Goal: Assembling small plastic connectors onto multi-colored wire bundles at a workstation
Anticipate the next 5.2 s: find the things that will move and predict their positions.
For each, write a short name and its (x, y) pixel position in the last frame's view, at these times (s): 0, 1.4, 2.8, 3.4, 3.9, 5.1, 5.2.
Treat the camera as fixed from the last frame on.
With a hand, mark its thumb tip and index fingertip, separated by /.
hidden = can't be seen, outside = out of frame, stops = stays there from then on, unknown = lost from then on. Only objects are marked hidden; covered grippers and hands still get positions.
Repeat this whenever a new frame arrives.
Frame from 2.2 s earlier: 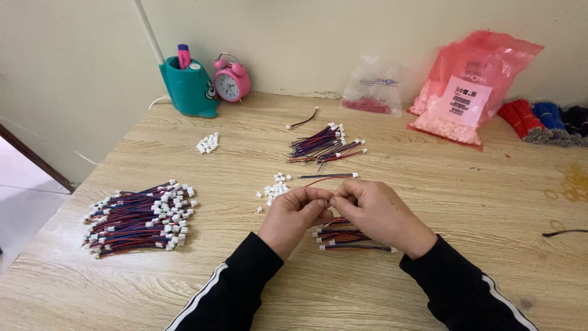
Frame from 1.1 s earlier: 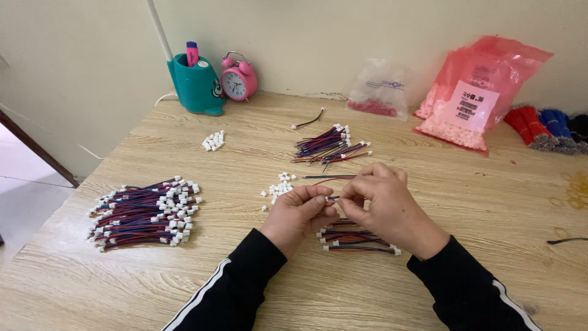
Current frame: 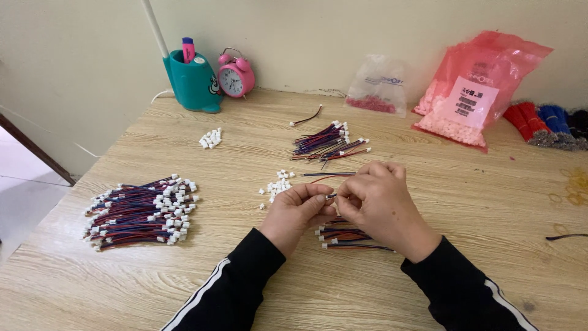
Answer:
red and blue wire with white connector: (330, 175) (347, 166) (349, 183) (334, 204) (341, 191) (334, 192) (334, 192)
left hand: (324, 196)/(330, 190) (315, 186)/(318, 171) (319, 193)/(324, 193) (331, 206)/(334, 208) (325, 191)/(330, 189) (326, 194)/(327, 193) (326, 193)/(328, 195)
right hand: (337, 198)/(343, 202) (372, 170)/(377, 167) (375, 180)/(370, 178) (337, 202)/(338, 204) (352, 186)/(355, 194) (341, 192)/(341, 196) (341, 190)/(339, 195)

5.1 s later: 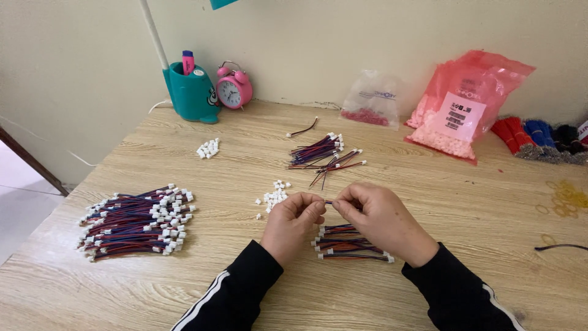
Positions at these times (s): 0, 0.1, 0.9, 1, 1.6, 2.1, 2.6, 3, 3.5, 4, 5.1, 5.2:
small white plastic connector: (257, 201) (257, 201) (257, 201) (257, 201) (257, 201) (257, 201) (257, 201) (261, 200) (279, 187) (320, 208) stops
left hand: (322, 204)/(323, 203) (322, 203)/(324, 205) (321, 202)/(324, 203) (321, 203)/(323, 203) (322, 203)/(325, 207) (312, 192)/(317, 193) (251, 186)/(253, 179) (258, 202)/(261, 195) (281, 184)/(281, 183) (315, 209)/(318, 198) (321, 212)/(320, 200) (321, 212)/(319, 202)

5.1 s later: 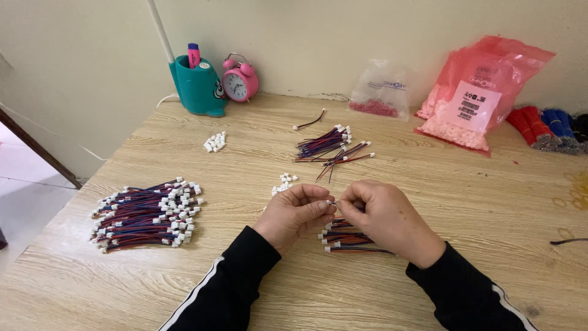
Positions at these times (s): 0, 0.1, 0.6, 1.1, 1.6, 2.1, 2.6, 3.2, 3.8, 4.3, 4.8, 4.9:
red and blue wire with white connector: (335, 204) (336, 204) (332, 201) (331, 202) (333, 201) (328, 197) (328, 193) (330, 195) (330, 196) (331, 197) (332, 198) (343, 193)
small white plastic connector: (329, 202) (330, 202) (330, 200) (328, 200) (329, 199) (322, 196) (320, 194) (322, 195) (323, 196) (325, 197) (329, 198) (334, 195)
left hand: (328, 205)/(327, 193) (328, 205)/(327, 195) (329, 205)/(327, 196) (324, 199)/(326, 194) (325, 199)/(325, 191) (318, 195)/(321, 188) (316, 193)/(320, 185) (318, 194)/(322, 187) (320, 195)/(324, 188) (321, 197)/(325, 190) (325, 198)/(328, 192) (330, 197)/(332, 190)
right hand: (340, 204)/(345, 209) (339, 204)/(344, 210) (335, 202)/(337, 208) (335, 198)/(333, 204) (337, 201)/(339, 207) (330, 208)/(328, 205) (330, 204)/(334, 206) (336, 201)/(340, 202) (336, 200)/(341, 204) (338, 200)/(340, 204) (335, 201)/(339, 204) (351, 196)/(345, 187)

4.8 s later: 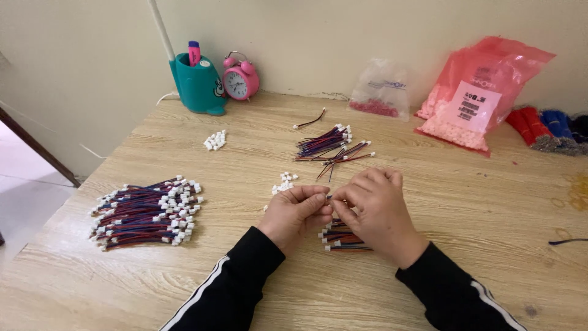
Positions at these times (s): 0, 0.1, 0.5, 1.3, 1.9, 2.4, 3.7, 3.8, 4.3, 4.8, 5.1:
red and blue wire with white connector: (331, 197) (342, 192) (359, 209) hidden hidden hidden hidden hidden hidden hidden hidden
red and blue wire with white connector: (351, 158) (351, 158) (349, 159) (367, 161) (379, 162) (352, 186) (350, 191) (349, 192) (350, 192) (350, 196) (348, 201)
left hand: (324, 197)/(327, 191) (329, 196)/(331, 189) (348, 217)/(341, 202) (348, 225)/(341, 195) (336, 176)/(337, 155) (347, 195)/(353, 197) (336, 188)/(339, 190) (340, 192)/(340, 192) (337, 191)/(339, 191) (313, 183)/(319, 180) (260, 208)/(258, 195)
right hand: (334, 200)/(338, 203) (350, 194)/(345, 185) (376, 158)/(374, 154) (391, 148)/(390, 156) (404, 150)/(402, 152) (357, 189)/(351, 174) (362, 191)/(359, 197) (360, 191)/(357, 199) (358, 188)/(354, 184) (355, 196)/(353, 197) (351, 201)/(350, 203)

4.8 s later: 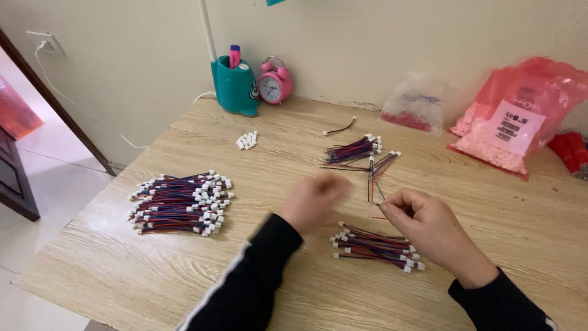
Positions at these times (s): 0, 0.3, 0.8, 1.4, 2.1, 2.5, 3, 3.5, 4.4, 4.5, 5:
small white plastic connector: (294, 210) (294, 210) (302, 198) (372, 208) (372, 210) (372, 207) (371, 207) (372, 207) (368, 205) (367, 207) (369, 210)
left hand: (344, 191)/(349, 187) (288, 210)/(286, 197) (300, 199)/(297, 196) (363, 208)/(367, 203) (366, 209)/(368, 210) (366, 206)/(370, 207) (364, 205)/(367, 208) (365, 208)/(367, 210) (359, 203)/(364, 201) stops

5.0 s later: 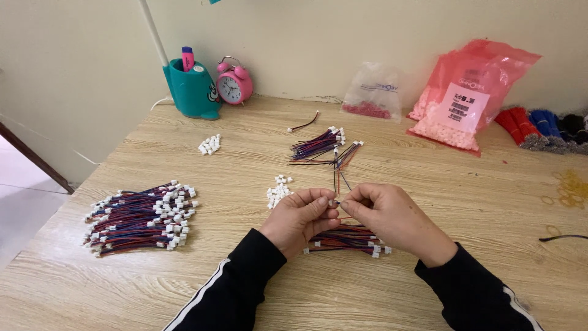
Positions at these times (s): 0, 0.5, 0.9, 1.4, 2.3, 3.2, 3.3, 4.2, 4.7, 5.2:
right hand: (347, 205)/(347, 210) (346, 207)/(347, 212) (346, 207)/(349, 212) (346, 207)/(348, 212) (343, 206)/(342, 211) (337, 210)/(335, 210) (336, 211)/(337, 210) (343, 201)/(346, 203) (337, 201)/(342, 206) (349, 186)/(346, 189)

